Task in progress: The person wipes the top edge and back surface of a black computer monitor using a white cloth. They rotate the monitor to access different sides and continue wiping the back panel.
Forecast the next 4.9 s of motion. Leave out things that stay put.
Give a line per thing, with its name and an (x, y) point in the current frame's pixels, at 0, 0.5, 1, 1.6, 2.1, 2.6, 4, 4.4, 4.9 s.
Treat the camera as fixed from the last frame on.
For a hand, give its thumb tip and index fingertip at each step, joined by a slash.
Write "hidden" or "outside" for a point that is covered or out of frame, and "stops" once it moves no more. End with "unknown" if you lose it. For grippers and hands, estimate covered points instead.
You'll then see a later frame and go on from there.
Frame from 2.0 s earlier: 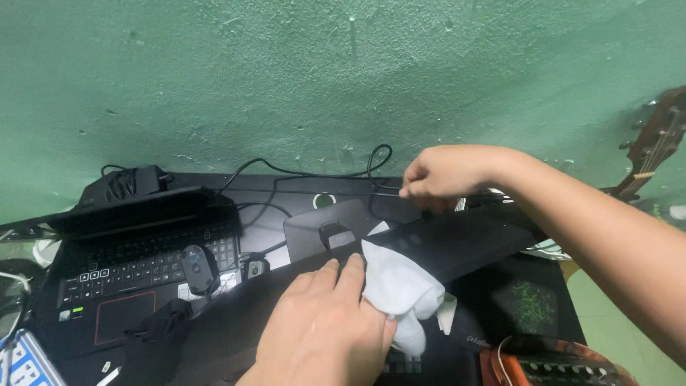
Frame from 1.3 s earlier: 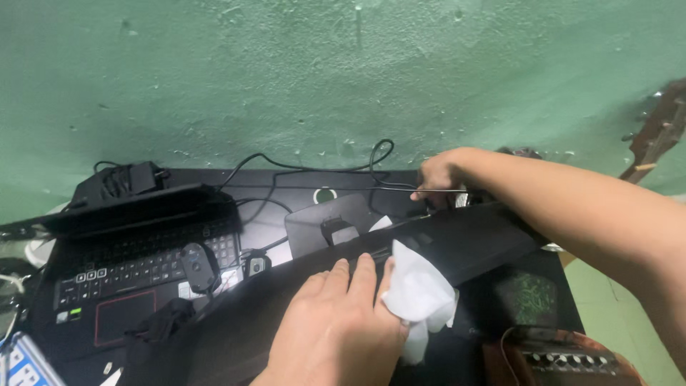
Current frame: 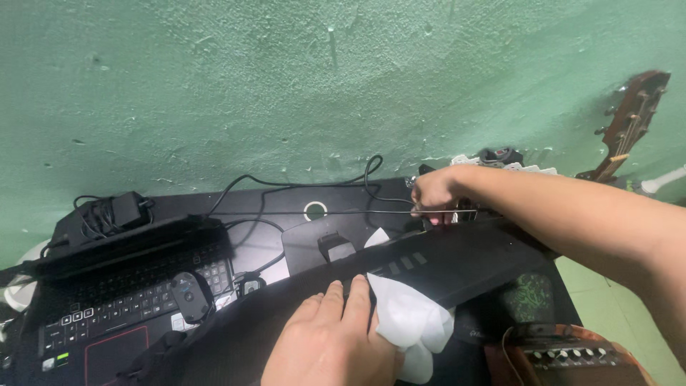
black computer monitor: (359, 295) (359, 295) (361, 291) (360, 292) (359, 290) (359, 291) (384, 282) (404, 270) (407, 259)
white cloth: (413, 320) (420, 320) (415, 313) (419, 315) (417, 313) (425, 318) (396, 309) (382, 308) (382, 298)
thin metal wire: (359, 212) (359, 212) (359, 212) (359, 212) (359, 212) (359, 212) (399, 206) (423, 197) (431, 195)
left hand: (383, 335)/(364, 298) (390, 328)/(375, 299) (387, 334)/(374, 300) (388, 320)/(373, 295) (388, 326)/(376, 295) (393, 316)/(383, 278) (383, 338)/(377, 287) (364, 327)/(365, 287) (365, 322)/(365, 285)
right hand: (412, 215)/(424, 218) (416, 216)/(428, 217) (425, 214)/(429, 216) (444, 220)/(448, 219) (422, 203)/(428, 202) (417, 207)/(435, 219) (459, 215)/(468, 215) (506, 200)/(507, 192) (572, 192)/(562, 189)

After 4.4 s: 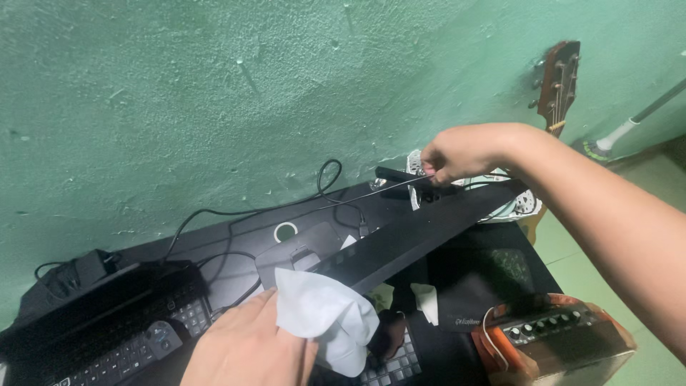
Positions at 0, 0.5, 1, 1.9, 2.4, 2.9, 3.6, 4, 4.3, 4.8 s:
black computer monitor: (343, 273) (345, 262) (354, 262) (325, 254) (319, 251) (302, 248) (299, 242) (305, 245) (308, 219) (285, 199)
white cloth: (327, 314) (326, 304) (325, 301) (261, 322) outside (122, 373) (194, 336) (286, 292) (270, 289) (217, 344)
thin metal wire: (348, 200) (359, 196) (321, 201) (321, 201) hidden hidden hidden hidden hidden hidden
left hand: (313, 336)/(307, 298) (312, 331)/(308, 296) (311, 325)/(303, 294) (240, 338)/(224, 336) outside/(26, 381) (115, 356)/(93, 346) (182, 343)/(159, 288) (272, 281)/(235, 277) (249, 291)/(198, 285) (184, 365)/(137, 344)
right hand: (441, 184)/(441, 177) (496, 165)/(491, 164) (471, 132)/(469, 119) (525, 167)/(484, 140) (500, 152)/(474, 135) (427, 193)/(456, 174) (345, 255)/(316, 256) (345, 248)/(311, 249) (345, 222)/(315, 236) (329, 211)/(316, 212)

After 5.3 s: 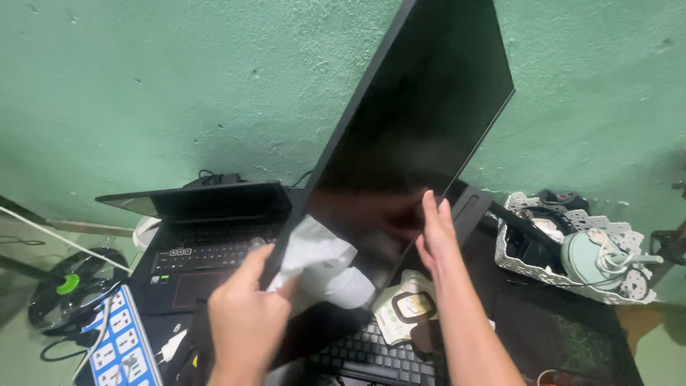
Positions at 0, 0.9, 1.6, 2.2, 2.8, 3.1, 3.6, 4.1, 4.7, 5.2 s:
black computer monitor: (381, 182) (375, 208) (387, 256) (372, 295) (374, 306) (380, 308) (389, 314) (383, 311) (395, 300) (399, 293)
white cloth: (322, 263) (347, 287) (383, 353) (368, 368) (369, 373) (372, 375) (371, 382) (353, 360) (329, 287) (307, 295)
left hand: (296, 271)/(275, 243) (335, 287)/(318, 273) (366, 347)/(359, 346) (353, 363)/(351, 359) (355, 364)/(358, 360) (361, 369)/(360, 367) (360, 376)/outside (337, 360)/(338, 368) (306, 287)/(302, 279) (285, 270)/(282, 266)
right hand: (430, 194)/(425, 190) (431, 167)/(441, 151) (417, 205)/(423, 169) (387, 238)/(403, 200) (375, 255)/(391, 218) (377, 261)/(393, 225) (380, 264)/(396, 231) (378, 264)/(396, 232) (325, 312)/(323, 283) (304, 330)/(300, 310)

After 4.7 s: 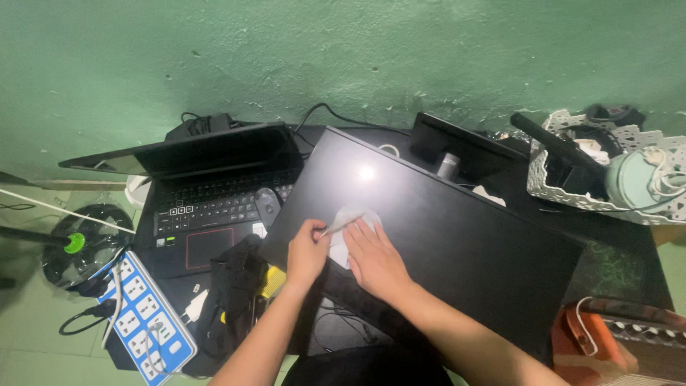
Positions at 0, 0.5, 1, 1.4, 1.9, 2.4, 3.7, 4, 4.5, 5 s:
black computer monitor: (423, 241) (431, 236) (442, 234) (445, 227) (442, 232) stops
white cloth: (352, 234) (329, 245) (322, 216) (324, 215) (323, 221) (319, 224) (311, 224) (309, 227) (305, 225) (312, 212)
left hand: (326, 235)/(320, 227) (302, 221)/(297, 216) (296, 216)/(299, 214) (298, 211)/(303, 211) (299, 212)/(306, 213) (298, 208)/(306, 210) stops
right hand: (351, 261)/(347, 232) (330, 281)/(324, 261) (312, 253)/(298, 236) (306, 245)/(297, 236) (311, 250)/(300, 234) (303, 258)/(287, 237) (311, 242)/(298, 226) (308, 253)/(293, 238) (303, 257)/(289, 239) (311, 236)/(303, 219)

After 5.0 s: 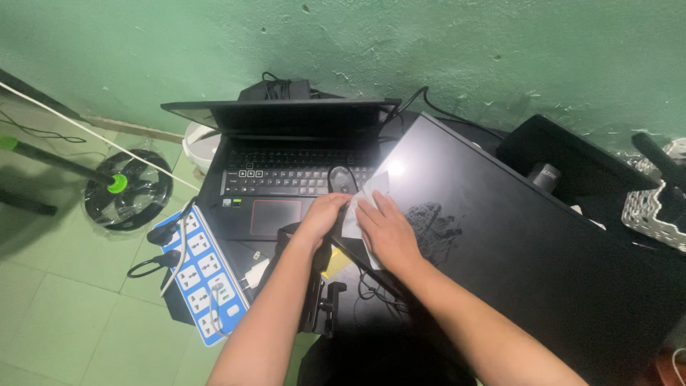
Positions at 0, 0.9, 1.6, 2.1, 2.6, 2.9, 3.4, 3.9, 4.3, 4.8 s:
white cloth: (370, 204) (369, 197) (362, 207) (360, 204) (358, 212) (352, 211) (357, 210) (355, 224) (353, 224) (360, 232)
left hand: (344, 197)/(354, 200) (343, 197)/(353, 200) (339, 189)/(351, 198) (339, 190)/(353, 198) (328, 186)/(354, 198) (326, 186)/(354, 197) (327, 186)/(355, 196) (328, 187)/(354, 196) stops
right hand: (364, 229)/(358, 210) (371, 230)/(355, 208) (357, 237)/(349, 217) (357, 238)/(344, 222) (352, 248)/(342, 238) (347, 247)/(337, 235) (348, 243)/(340, 228) (363, 226)/(355, 208) (360, 227)/(353, 210) (370, 220)/(361, 206)

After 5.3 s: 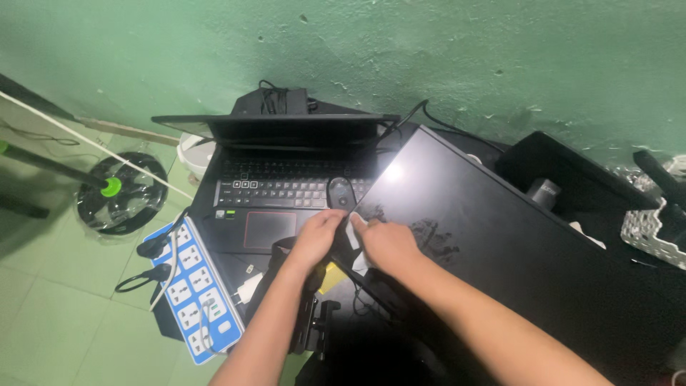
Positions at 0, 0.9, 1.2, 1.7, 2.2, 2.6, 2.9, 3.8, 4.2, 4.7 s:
white cloth: (357, 242) (367, 232) (365, 241) (366, 237) (374, 229) (376, 231) (374, 236) (388, 213) (378, 229) (383, 217)
right hand: (370, 238)/(356, 213) (375, 224)/(368, 207) (374, 225)/(366, 207) (379, 229)/(371, 209) (384, 214)/(374, 193) (385, 225)/(380, 204) (388, 216)/(380, 192) (400, 207)/(391, 182) (391, 212)/(373, 192) (393, 208)/(380, 185)

